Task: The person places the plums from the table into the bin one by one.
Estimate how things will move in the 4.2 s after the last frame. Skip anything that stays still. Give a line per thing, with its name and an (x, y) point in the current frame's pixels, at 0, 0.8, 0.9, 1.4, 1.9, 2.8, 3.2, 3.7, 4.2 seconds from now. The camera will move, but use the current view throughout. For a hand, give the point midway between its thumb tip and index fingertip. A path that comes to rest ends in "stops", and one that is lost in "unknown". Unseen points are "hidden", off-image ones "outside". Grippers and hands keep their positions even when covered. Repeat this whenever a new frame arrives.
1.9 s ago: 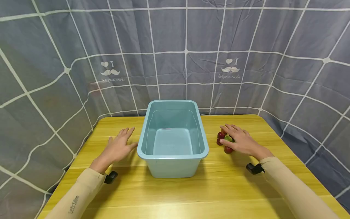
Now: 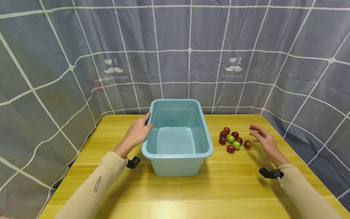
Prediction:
right hand: (249, 128) (253, 134) (253, 135) (250, 139) (247, 140) stops

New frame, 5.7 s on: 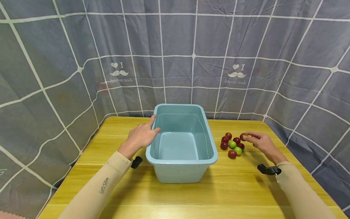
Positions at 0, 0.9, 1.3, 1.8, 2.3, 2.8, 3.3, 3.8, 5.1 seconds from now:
reddish-brown plum: (243, 137) (232, 126) (226, 122) (216, 116) (210, 112) (202, 110) (192, 110) (181, 112) (174, 121)
right hand: (243, 136) (232, 125) (224, 121) (215, 115) (208, 111) (200, 109) (189, 109) (178, 113) (171, 122)

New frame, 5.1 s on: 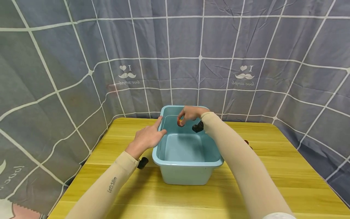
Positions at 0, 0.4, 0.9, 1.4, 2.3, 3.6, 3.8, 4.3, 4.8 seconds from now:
reddish-brown plum: (180, 123) (184, 133) stops
right hand: (177, 123) (178, 122) (186, 121) (197, 123) (226, 124) (245, 138) (248, 140) (249, 143) (249, 144)

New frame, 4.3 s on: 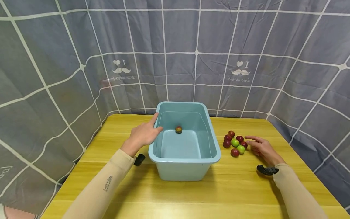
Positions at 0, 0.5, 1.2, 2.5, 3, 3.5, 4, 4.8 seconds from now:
red plum: (244, 145) (244, 145) (244, 145) (245, 145) (245, 145) (247, 143) (244, 138) (240, 127)
right hand: (244, 140) (244, 140) (242, 143) (243, 142) (244, 142) (245, 141) (244, 136) (239, 126)

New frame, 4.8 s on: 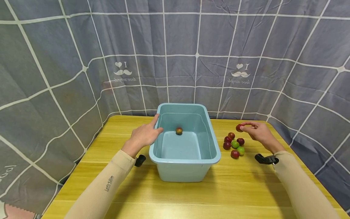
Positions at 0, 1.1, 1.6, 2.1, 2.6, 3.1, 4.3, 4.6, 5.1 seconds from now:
red plum: (240, 128) (219, 114) (211, 112) (201, 112) (195, 113) (191, 116) (198, 142) stops
right hand: (239, 127) (218, 114) (209, 111) (198, 112) (190, 113) (185, 116) (185, 121) (186, 119) (194, 121)

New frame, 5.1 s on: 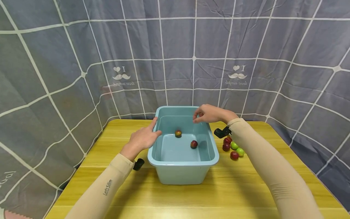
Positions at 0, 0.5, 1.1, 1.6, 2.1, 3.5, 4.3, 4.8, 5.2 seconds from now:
right hand: (192, 122) (202, 124) (215, 125) (224, 128) (231, 133) (239, 149) stops

